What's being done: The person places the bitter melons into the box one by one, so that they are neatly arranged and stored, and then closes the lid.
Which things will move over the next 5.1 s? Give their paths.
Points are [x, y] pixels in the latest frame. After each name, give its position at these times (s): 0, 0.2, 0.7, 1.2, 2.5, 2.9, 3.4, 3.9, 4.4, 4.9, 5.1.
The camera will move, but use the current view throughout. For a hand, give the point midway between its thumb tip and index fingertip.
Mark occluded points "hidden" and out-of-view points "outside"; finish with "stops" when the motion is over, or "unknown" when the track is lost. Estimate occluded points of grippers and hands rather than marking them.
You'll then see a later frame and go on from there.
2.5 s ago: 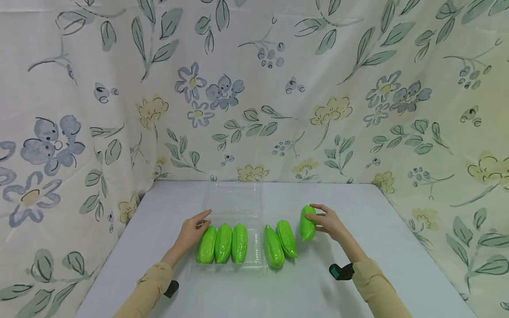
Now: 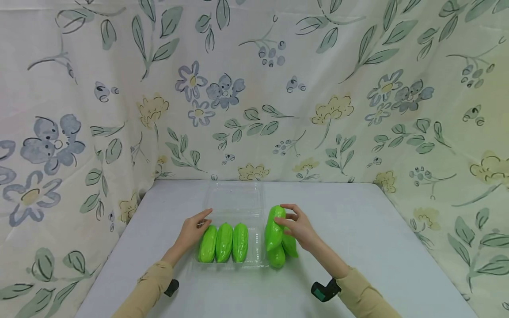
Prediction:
green bitter melon: [275, 228] [272, 229] [264, 232] [258, 236] [254, 240] stops
right hand: [277, 213] [274, 214] [265, 217] [259, 220] [251, 229] stops

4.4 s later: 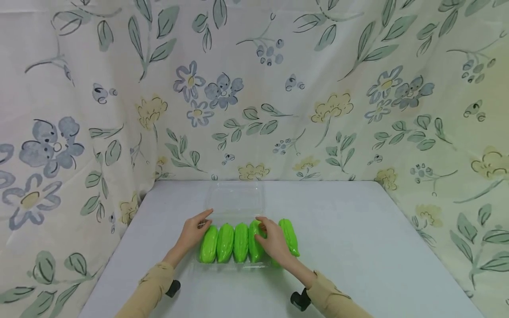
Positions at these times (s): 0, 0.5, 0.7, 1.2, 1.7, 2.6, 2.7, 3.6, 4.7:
right hand: [254, 228] [254, 230] [254, 230] [262, 231] [275, 226] [283, 225] [284, 225] [292, 224] [290, 224]

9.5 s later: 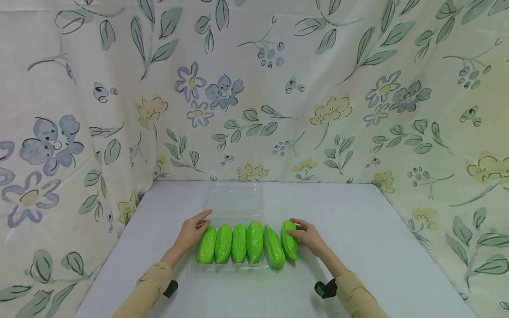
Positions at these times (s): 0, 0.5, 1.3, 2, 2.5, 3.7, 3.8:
green bitter melon: [289, 240] [294, 232] [296, 226] [285, 229] [277, 231] [260, 237] [257, 238]
right hand: [289, 227] [294, 220] [298, 213] [287, 215] [280, 217] [262, 221] [260, 222]

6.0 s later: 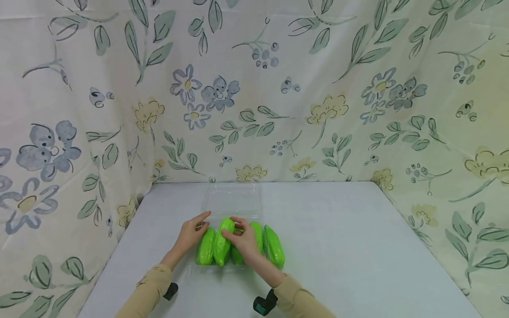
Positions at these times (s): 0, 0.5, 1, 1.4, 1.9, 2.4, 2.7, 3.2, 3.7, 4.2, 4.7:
green bitter melon: [224, 241] [216, 241] stops
right hand: [224, 226] [217, 227] [212, 226] [214, 226] [216, 228] [215, 231] [214, 232] [215, 232] [218, 233] [224, 228] [232, 225]

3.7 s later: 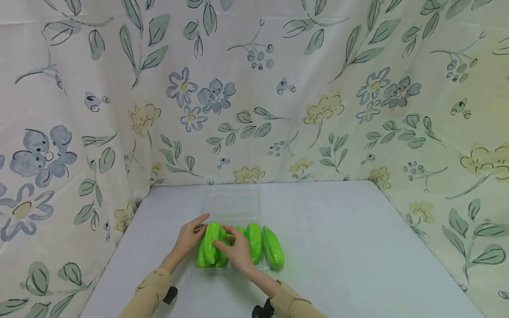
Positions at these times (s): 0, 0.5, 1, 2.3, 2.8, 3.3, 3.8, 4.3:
right hand: [216, 235] [222, 229] [230, 226] [266, 217] [272, 223] [267, 236] [263, 241] [265, 241]

